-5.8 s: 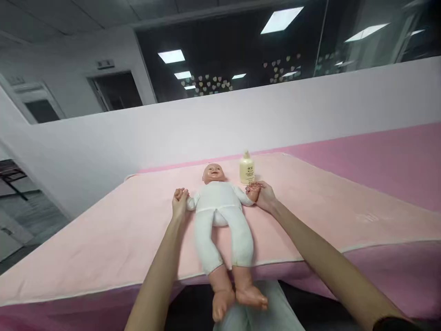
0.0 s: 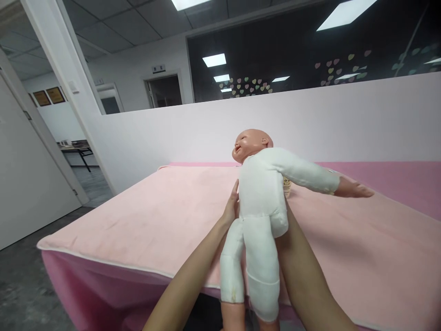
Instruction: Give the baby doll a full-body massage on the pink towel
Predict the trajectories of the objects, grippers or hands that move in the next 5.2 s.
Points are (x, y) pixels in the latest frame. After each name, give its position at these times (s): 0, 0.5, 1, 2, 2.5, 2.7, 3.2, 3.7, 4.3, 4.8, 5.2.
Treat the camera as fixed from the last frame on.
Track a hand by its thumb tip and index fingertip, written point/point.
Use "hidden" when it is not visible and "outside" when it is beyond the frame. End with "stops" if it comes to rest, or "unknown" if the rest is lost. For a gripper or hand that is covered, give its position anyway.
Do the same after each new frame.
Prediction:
baby doll with white cloth body: (260, 198) (258, 201) (246, 208) (241, 212) (236, 211) (234, 210) (232, 207) (239, 203) stops

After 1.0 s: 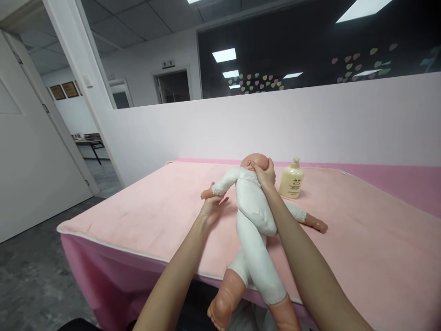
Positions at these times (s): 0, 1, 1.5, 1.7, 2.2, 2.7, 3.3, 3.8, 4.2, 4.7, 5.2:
baby doll with white cloth body: (253, 206) (247, 210) (242, 209) (241, 207) (240, 204) (245, 201) (250, 205) (248, 202) stops
left hand: (222, 197)/(212, 182) (214, 197)/(204, 190) stops
right hand: (252, 163)/(270, 159) (247, 174)/(260, 174) (249, 187)/(253, 184) (265, 225)/(256, 212) (245, 230)/(259, 212) (271, 228)/(266, 201) (268, 203)/(266, 206) (268, 203)/(266, 204) (267, 202)/(266, 203) (266, 201)/(269, 197) (266, 200)/(269, 191)

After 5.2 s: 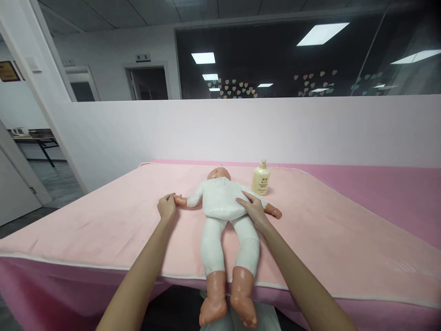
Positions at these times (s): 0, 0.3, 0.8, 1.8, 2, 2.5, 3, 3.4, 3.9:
left hand: (173, 196)/(177, 194) (173, 199)/(176, 198) (181, 194)/(185, 190) (220, 205)/(224, 200) (220, 207)/(222, 198) (216, 206)/(222, 204) (211, 191)/(215, 188) (217, 200)/(220, 193) (214, 201)/(220, 202)
right hand: (237, 200)/(241, 191) (236, 201)/(239, 193) (236, 201)/(238, 194) (224, 217)/(223, 213) (225, 218)/(225, 213) (226, 205)/(221, 197) (226, 202)/(222, 201) (227, 201)/(223, 199) (224, 198)/(220, 196)

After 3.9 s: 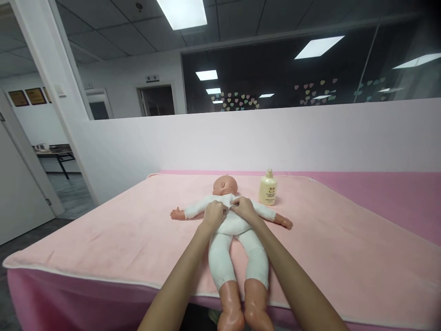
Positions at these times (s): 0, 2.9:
left hand: (223, 210)/(229, 212) (208, 206)/(214, 204)
right hand: (232, 207)/(229, 206) (227, 184)/(236, 191)

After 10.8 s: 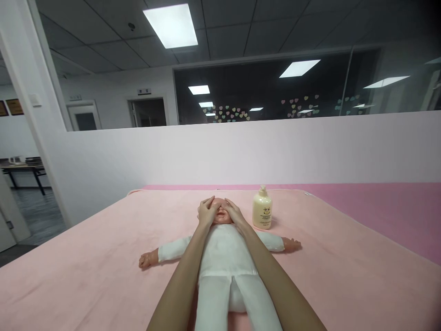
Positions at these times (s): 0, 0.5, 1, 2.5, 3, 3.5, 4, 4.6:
left hand: (216, 203)/(214, 197) (216, 203)/(216, 198) (216, 203)/(216, 198) (211, 208)/(210, 200) (216, 213)/(212, 201) (212, 209)/(211, 201) unknown
right hand: (221, 205)/(222, 199) (224, 203)/(223, 199) (224, 204)/(224, 200) (228, 213)/(227, 204) (231, 210)/(228, 205) (232, 209)/(228, 206) (233, 209)/(228, 207) (237, 205)/(230, 210)

